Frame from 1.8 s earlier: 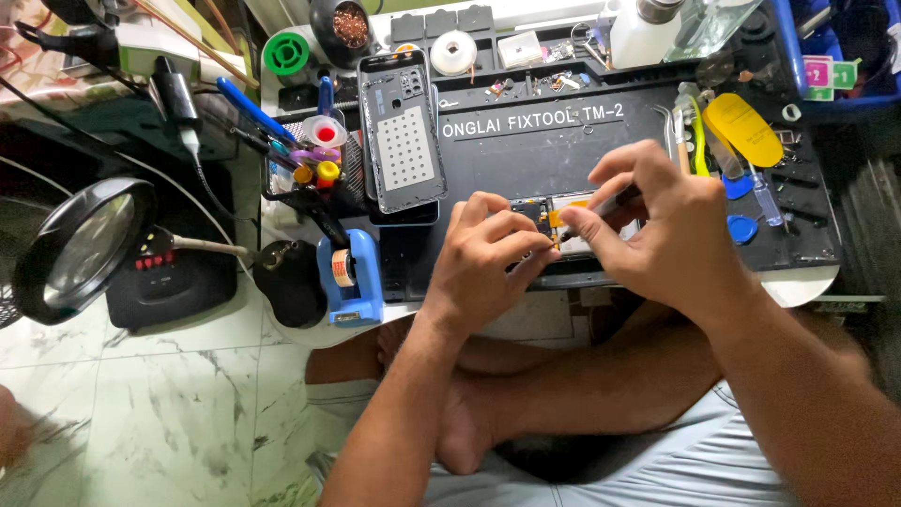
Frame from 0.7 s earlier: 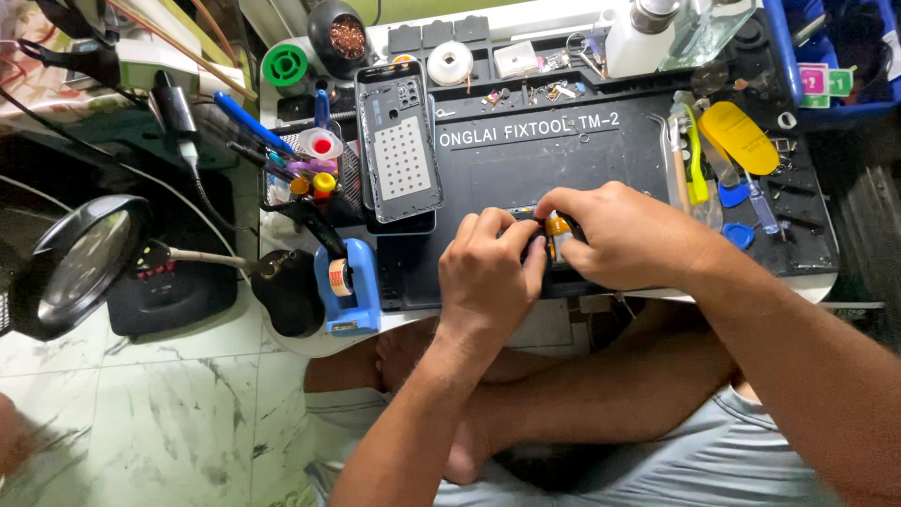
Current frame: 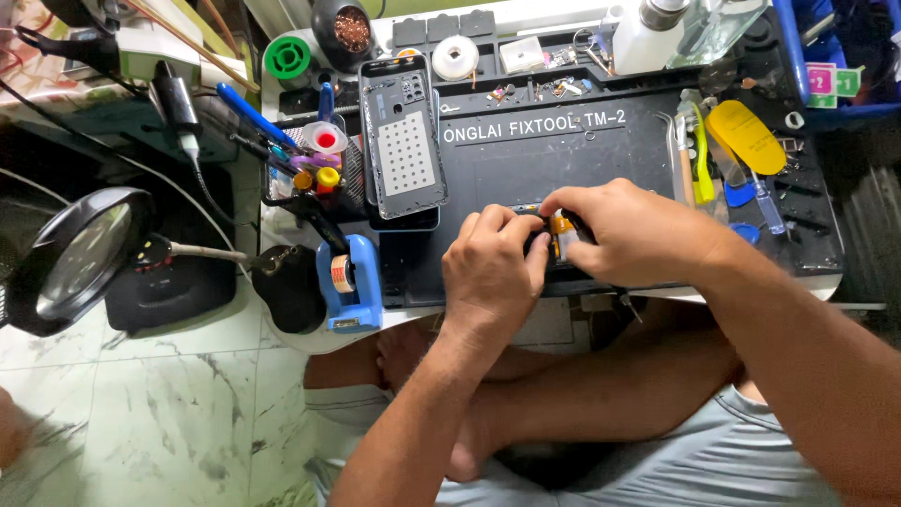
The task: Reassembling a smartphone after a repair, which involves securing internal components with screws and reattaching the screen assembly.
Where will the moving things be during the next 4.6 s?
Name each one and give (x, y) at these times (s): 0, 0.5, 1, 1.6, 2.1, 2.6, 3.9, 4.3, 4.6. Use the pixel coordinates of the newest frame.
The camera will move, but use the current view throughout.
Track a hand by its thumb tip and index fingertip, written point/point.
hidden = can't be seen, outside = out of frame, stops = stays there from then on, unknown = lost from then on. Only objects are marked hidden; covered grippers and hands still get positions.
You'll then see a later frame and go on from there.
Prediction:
black precision screwdriver: (597, 256) (596, 240) (603, 187) (593, 193) (584, 204) (565, 216) (594, 193) (723, 160) (714, 158)
left hand: (544, 241)/(536, 231) (544, 237)/(539, 230) (482, 230)/(482, 230) (462, 232)/(461, 228) (560, 252)/(549, 228) (554, 239)/(546, 232) (558, 248)/(545, 233) (488, 231)/(487, 210) (474, 228)/(477, 212)
right hand: (575, 243)/(553, 221) (582, 228)/(551, 204) (559, 185)/(596, 141) (552, 195)/(583, 163) (556, 214)/(583, 188) (569, 227)/(554, 211) (564, 206)/(584, 172) (679, 159)/(729, 133) (674, 157)/(724, 130)

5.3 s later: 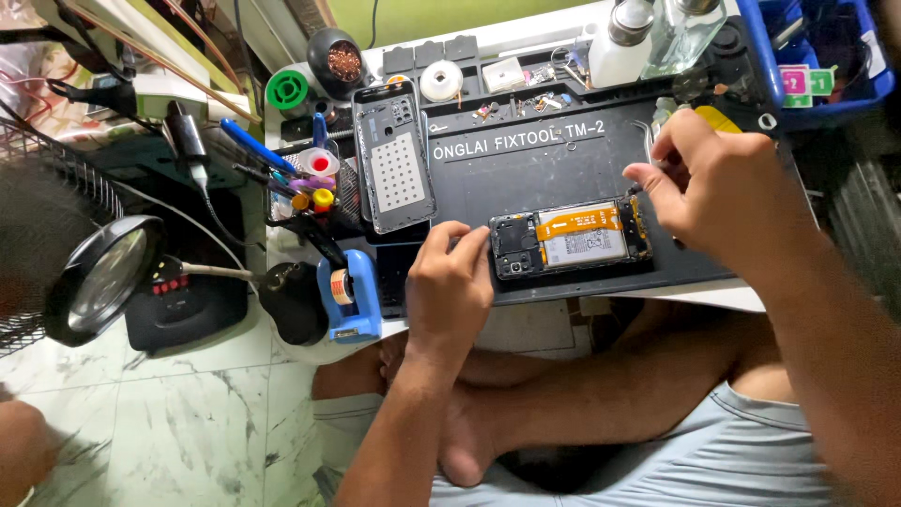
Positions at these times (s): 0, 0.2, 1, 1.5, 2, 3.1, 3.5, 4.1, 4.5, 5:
black precision screwdriver: (664, 169) (662, 166) (663, 161) (646, 166) (654, 166) (660, 174) (652, 170) (660, 176) (658, 171) (667, 163)
left hand: (482, 242)/(485, 230) (479, 256)/(486, 241) (624, 272)/(604, 196) (606, 279)/(590, 202) (615, 217)/(605, 207) (454, 233)/(473, 240) (454, 237)/(472, 239) (588, 213)/(578, 223) (608, 213)/(591, 224) (619, 217)/(609, 206)
right hand: (636, 176)/(664, 160) (642, 174)/(660, 150) (627, 168)/(666, 145) (602, 178)/(647, 143) (627, 172)/(656, 146) (632, 181)/(669, 165) (651, 186)/(641, 152) (634, 174)/(676, 151) (640, 181)/(651, 143) (639, 171)/(674, 143)

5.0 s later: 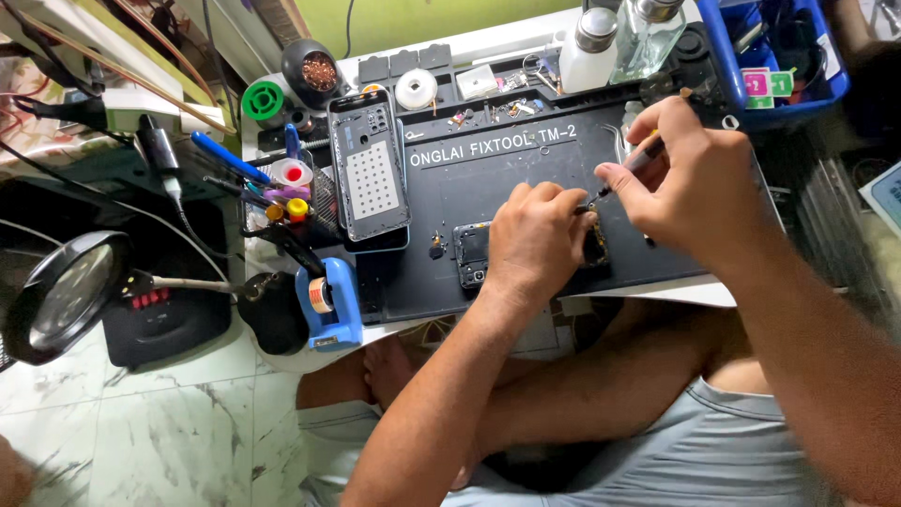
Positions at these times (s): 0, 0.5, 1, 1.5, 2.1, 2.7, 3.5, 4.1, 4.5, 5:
black precision screwdriver: (631, 165) (643, 185) (633, 195) (621, 209) (626, 192) (624, 193) (650, 190) (646, 195) (638, 204) (633, 196)
left hand: (590, 218)/(580, 208) (481, 217)/(484, 223) (437, 236)/(443, 217) (435, 237)/(443, 235) (557, 243)/(550, 228) (591, 258)/(562, 226) (504, 230)/(506, 215) (446, 243)/(448, 222) (443, 242)/(448, 226) (518, 236)/(513, 207)
right hand: (604, 172)/(636, 145) (610, 195)/(641, 170) (606, 206)/(630, 179) (608, 220)/(609, 206) (596, 207)/(614, 172) (602, 202)/(610, 170) (624, 195)/(652, 165) (623, 201)/(640, 179) (609, 202)/(645, 188) (614, 209)/(613, 179)

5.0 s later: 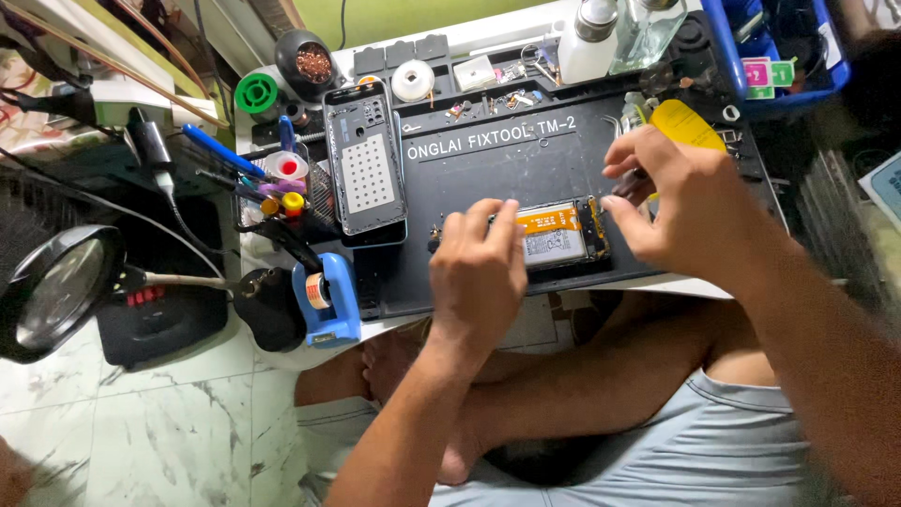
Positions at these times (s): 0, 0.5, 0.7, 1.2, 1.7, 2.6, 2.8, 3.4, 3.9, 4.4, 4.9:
left hand: (516, 228)/(510, 199) (592, 243)/(578, 229) (591, 244)/(574, 230) (592, 245)/(577, 227) (592, 237)/(587, 222) (593, 238)/(584, 217) (594, 236)/(584, 218) (592, 237)/(585, 215) (552, 227)/(542, 238) (437, 243)/(435, 225) (432, 244)/(433, 221)
right hand: (613, 199)/(612, 170) (606, 195)/(617, 160) (632, 198)/(611, 168) (617, 195)/(619, 167) (611, 185)/(640, 161) (610, 195)/(637, 159) (603, 195)/(640, 159) (612, 191)/(632, 158) (611, 197)/(642, 166) (605, 202)/(633, 171) (614, 215)/(610, 186)

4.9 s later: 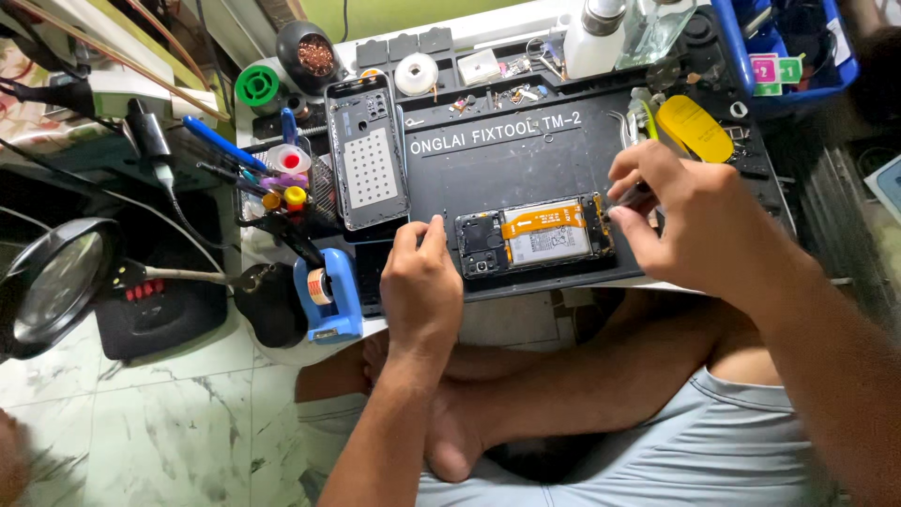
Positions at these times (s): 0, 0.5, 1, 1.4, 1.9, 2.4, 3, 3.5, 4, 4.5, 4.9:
black precision screwdriver: (633, 196) (631, 191) (633, 193) (632, 193) (656, 191) (651, 201) (643, 200) (644, 198) (646, 197) (658, 196) (658, 196)
left hand: (436, 239)/(437, 216) (570, 244)/(559, 224) (596, 244)/(581, 221) (598, 243)/(585, 225) (590, 226)/(581, 239) (445, 236)/(443, 223) (421, 257)/(430, 217) (596, 249)/(591, 224) (592, 243)/(597, 229) (588, 234)/(592, 232) (597, 241)/(600, 230)
right hand: (622, 211)/(619, 182) (620, 202)/(622, 172) (614, 201)/(623, 166) (620, 209)/(619, 174) (619, 194)/(664, 165) (623, 211)/(649, 181) (632, 214)/(637, 192) (632, 210)/(635, 180) (627, 209)/(633, 176) (624, 200)/(667, 169) (624, 198)/(667, 174)

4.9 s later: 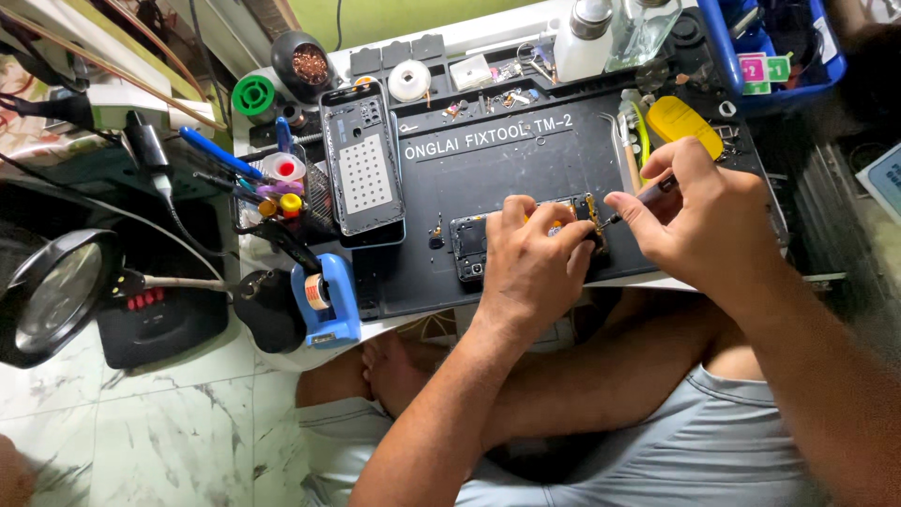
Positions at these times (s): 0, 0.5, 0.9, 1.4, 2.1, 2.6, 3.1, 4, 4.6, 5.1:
black precision screwdriver: (645, 196) (648, 198) (660, 197) (639, 222) (619, 231) (625, 231) (629, 224) (657, 223) (648, 230) (642, 224)
left hand: (587, 241)/(590, 230) (597, 246)/(587, 228) (579, 226)/(571, 242) (428, 244)/(428, 231) (416, 262)/(428, 217) (582, 262)/(581, 253) (581, 263)/(581, 250) (445, 250)/(447, 233) (467, 243)/(455, 215) (602, 265)/(594, 242)
right hand: (613, 198)/(653, 174) (615, 197)/(658, 170) (618, 195)/(666, 177) (604, 230)/(641, 205) (615, 250)/(603, 224) (622, 246)/(608, 222) (618, 240)/(616, 206) (628, 228)/(663, 204) (628, 236)/(650, 229) (625, 233)/(640, 215)

